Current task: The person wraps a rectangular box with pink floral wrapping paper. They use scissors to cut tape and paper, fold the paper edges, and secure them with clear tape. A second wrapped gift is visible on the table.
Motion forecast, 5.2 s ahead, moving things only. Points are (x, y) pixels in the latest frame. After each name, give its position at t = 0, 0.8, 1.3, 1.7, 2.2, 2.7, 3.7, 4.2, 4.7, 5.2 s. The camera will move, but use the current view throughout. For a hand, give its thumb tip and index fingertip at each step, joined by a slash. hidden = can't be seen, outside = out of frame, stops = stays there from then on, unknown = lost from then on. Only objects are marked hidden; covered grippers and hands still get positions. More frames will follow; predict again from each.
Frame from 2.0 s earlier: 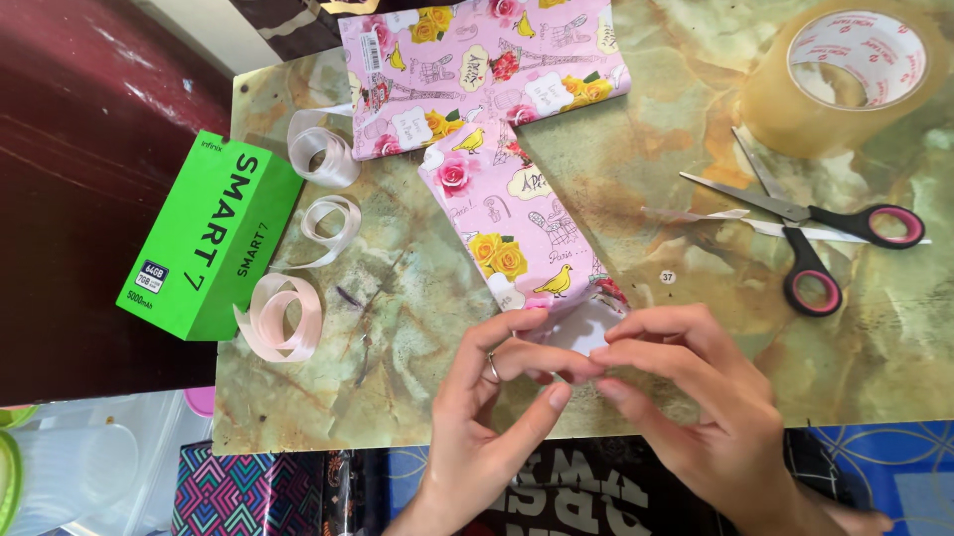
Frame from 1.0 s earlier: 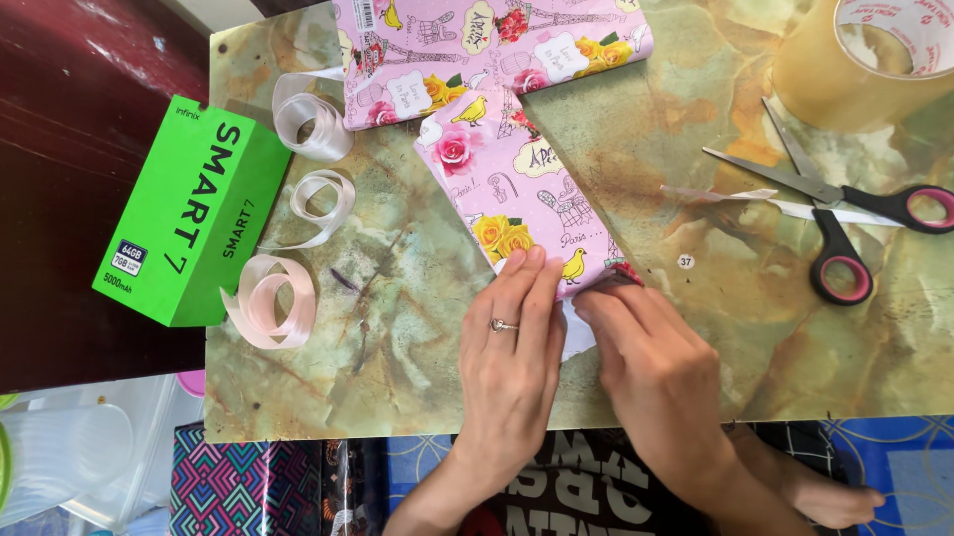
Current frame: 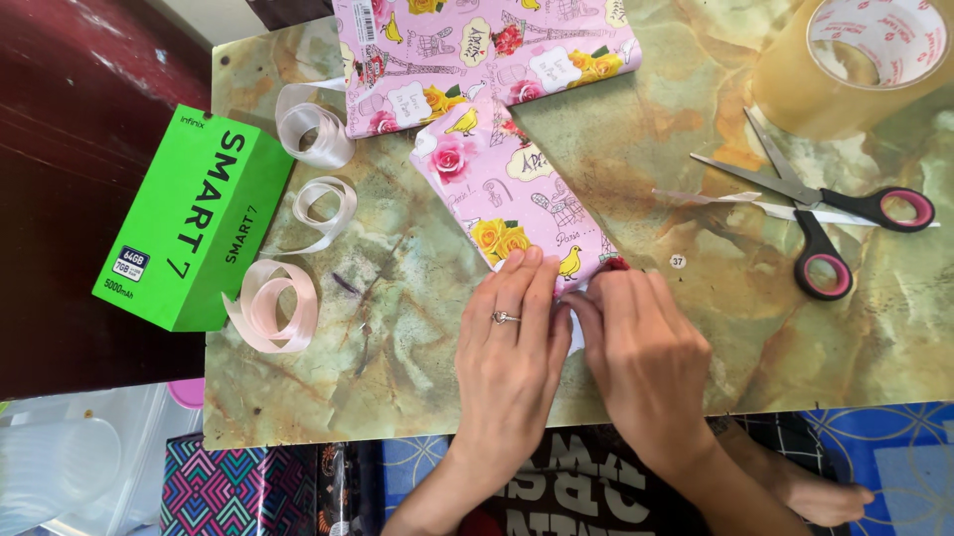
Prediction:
black scissors with pink-lined handles: (814, 201) (814, 201) (814, 201) (814, 201) (830, 206) outside outside (950, 156) outside (776, 296)
roll of clear tape: (853, 60) (853, 60) (853, 60) (853, 60) (853, 60) (871, 55) (768, 186) (779, 191) (807, 149) (797, 155)
narrow box in pink floral paper: (516, 211) (520, 206) (513, 208) (522, 212) (530, 234) stops
left hand: (558, 309)/(548, 255) (564, 295)/(557, 239) (558, 281)/(548, 237) (575, 312)/(551, 243) (617, 354)/(642, 309) (782, 118)/(875, 48) (767, 104)/(717, 129) (785, 122)/(766, 106) (816, 86)/(795, 63) (761, 63)/(731, 80)
right hand: (574, 293)/(595, 293) (607, 333)/(581, 285) (605, 346)/(589, 300) (793, 277)/(809, 225) (861, 248)/(867, 199) outside (827, 229)/(872, 162) (818, 234)/(858, 166) (855, 180)/(896, 113) (788, 379)/(725, 336)

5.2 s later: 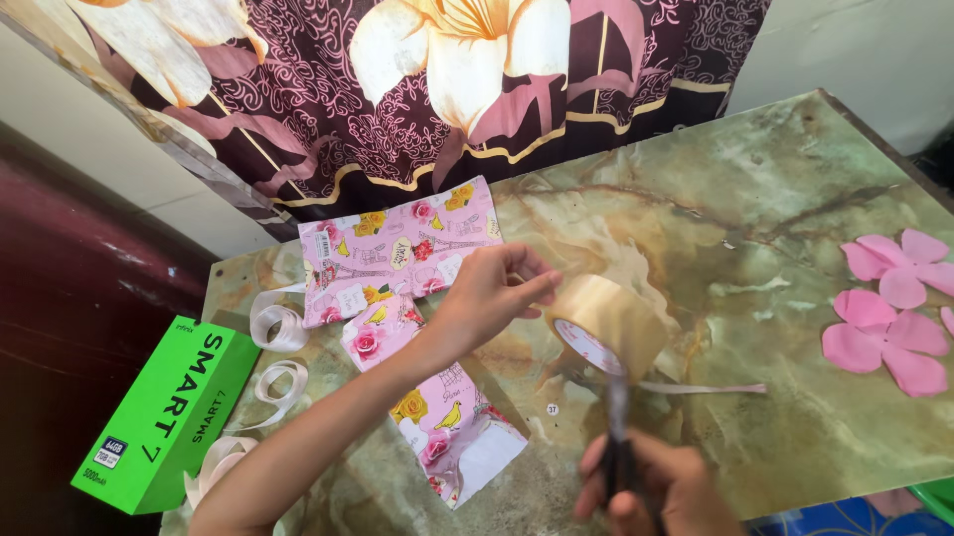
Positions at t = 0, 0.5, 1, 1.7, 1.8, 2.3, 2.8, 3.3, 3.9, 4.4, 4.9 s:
black scissors with pink-lined handles: (617, 432) (569, 411) (568, 397) (578, 386) (579, 377) (581, 365) (586, 383) (738, 318) (696, 258) (626, 325) (628, 330)
roll of clear tape: (607, 326) (625, 333) (626, 334) (633, 333) (634, 334) (636, 334) (642, 335) (637, 331) (623, 289) stops
small piece of clear tape: hidden hidden hidden hidden hidden hidden (563, 342) hidden hidden (548, 373) (551, 369)
left hand: (557, 275)/(550, 283) (561, 328)/(563, 323) (560, 336)/(562, 331) (569, 332)/(573, 332) (570, 333)/(573, 333) (568, 333)/(574, 332) (553, 346)/(556, 345) (559, 424)/(558, 423) (514, 384)/(511, 379) (537, 393)/(529, 384) (536, 382)/(524, 346)
right hand: (618, 501)/(593, 470) (550, 448)/(536, 444) (546, 434)/(541, 434) (570, 419)/(551, 425) (571, 406)/(554, 418) (582, 391)/(556, 405) (591, 422)/(563, 422) (677, 336)/(712, 303) (663, 260)/(694, 244) (571, 370)/(583, 337) (570, 364)/(589, 335)

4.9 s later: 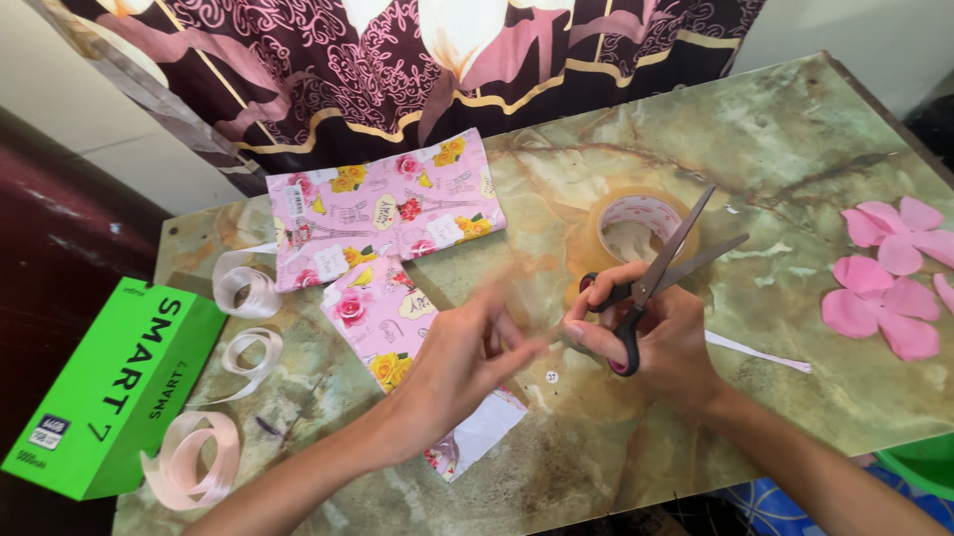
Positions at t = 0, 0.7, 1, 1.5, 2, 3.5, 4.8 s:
black scissors with pink-lined handles: (641, 292) (637, 274) (581, 349) (572, 369) (572, 365) (570, 362) (552, 366)
small piece of clear tape: (556, 333) (580, 340) (511, 303) (528, 342) (538, 351) (513, 339) hidden
left hand: (540, 348)/(527, 309) (549, 371)/(559, 331) (490, 342)/(503, 293) (513, 372)/(533, 325) (526, 379)/(547, 329) (513, 367)/(497, 227) (517, 382)/(517, 250)
right hand: (576, 328)/(597, 297) (581, 330)/(597, 285) (585, 432)/(567, 360) (577, 454)/(564, 377) (567, 443)/(569, 378) (559, 432)/(565, 369) (548, 389)/(561, 343)

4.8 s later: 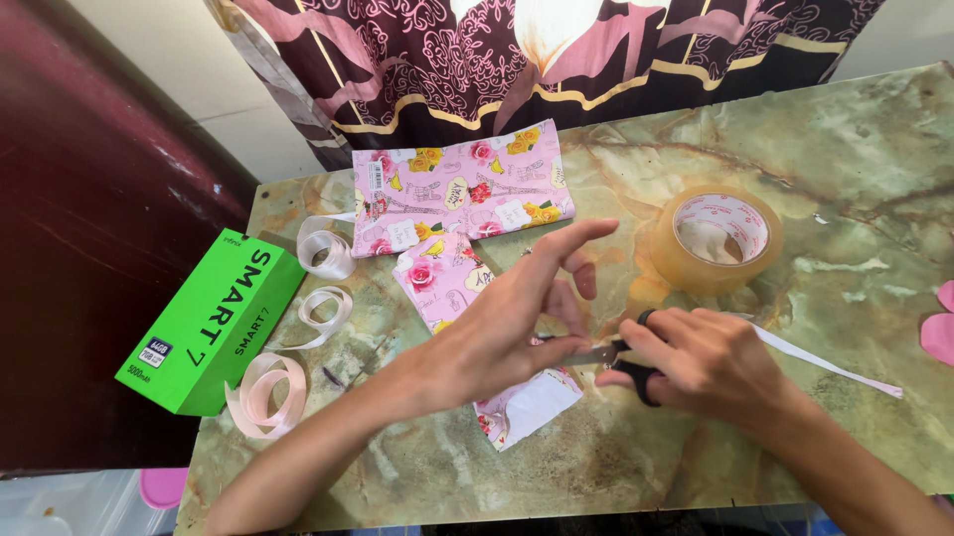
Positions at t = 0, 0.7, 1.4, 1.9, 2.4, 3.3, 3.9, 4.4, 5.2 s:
black scissors with pink-lined handles: (616, 354) (654, 337) (654, 346) stops
narrow box in pink floral paper: (480, 335) (480, 335) (480, 335) (480, 335) (481, 308) (478, 312) stops
left hand: (588, 357)/(606, 229) (498, 421)/(476, 317) (514, 454)/(458, 366) (504, 408)/(441, 362) (492, 396)/(454, 344) (488, 398)/(466, 348) (489, 397)/(464, 343) (490, 390)/(462, 340) (506, 453)/(460, 380)
right hand: (609, 376)/(628, 332) (667, 397)/(680, 302) (553, 441)/(549, 418) (545, 430)/(550, 421) (512, 411)/(508, 391) (521, 415)/(507, 386) (501, 399)/(509, 395) (512, 393)/(521, 379) (559, 412)/(555, 391)

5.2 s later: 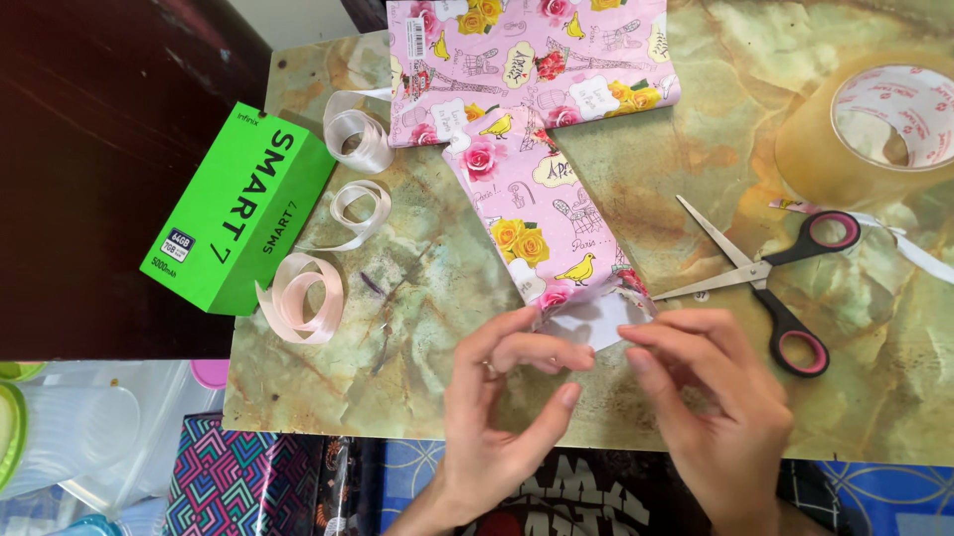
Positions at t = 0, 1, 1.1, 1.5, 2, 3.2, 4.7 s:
narrow box in pink floral paper: (543, 223) (543, 223) (543, 223) (527, 229) (527, 226) (507, 222) (549, 204)
left hand: (571, 391)/(520, 309) (573, 390)/(539, 321) (554, 356)/(508, 298) (594, 305)/(595, 254) (581, 310)/(591, 255) (584, 289)/(573, 249) (578, 297)/(598, 260)
right hand: (638, 348)/(636, 324) (646, 393)/(654, 384) (659, 335)/(685, 327) (616, 300)/(667, 262) (608, 313)/(635, 281) (562, 316)/(619, 288) (609, 295)/(636, 242)

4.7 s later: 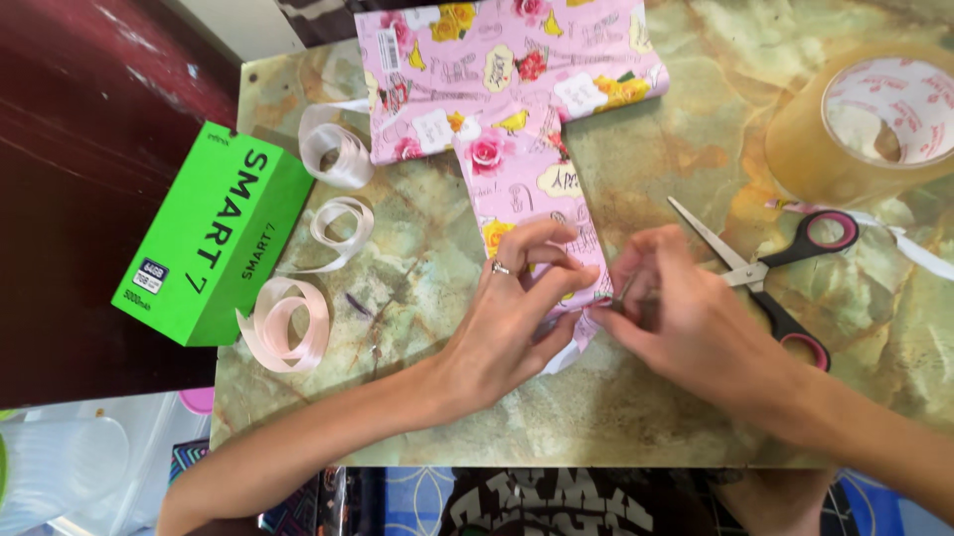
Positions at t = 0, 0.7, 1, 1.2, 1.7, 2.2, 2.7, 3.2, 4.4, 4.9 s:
black scissors with pink-lined handles: (757, 274) (757, 274) (757, 274) (757, 274) (757, 274) (757, 274) (757, 274) (757, 274) (784, 366) (694, 348)
narrow box in pink floral paper: (534, 223) (529, 199) (530, 198) (529, 197) (526, 198) (526, 198) (524, 202) (527, 231) stops
left hand: (569, 315)/(587, 279) (555, 301)/(582, 258) (554, 301)/(582, 257) (554, 300)/(582, 255) (552, 302)/(582, 256) (553, 298)/(583, 253) (555, 297)/(581, 256) (565, 311)/(584, 260) (622, 359)/(574, 217) (615, 387)/(573, 206)
right hand: (601, 311)/(625, 255) (609, 307)/(606, 295) (606, 303)/(606, 293) (604, 302)/(607, 292) (607, 308)/(611, 300) (604, 297)/(610, 286) (602, 289)/(630, 289) (632, 296)/(663, 244) (714, 419)/(739, 308) (671, 428)/(699, 336)

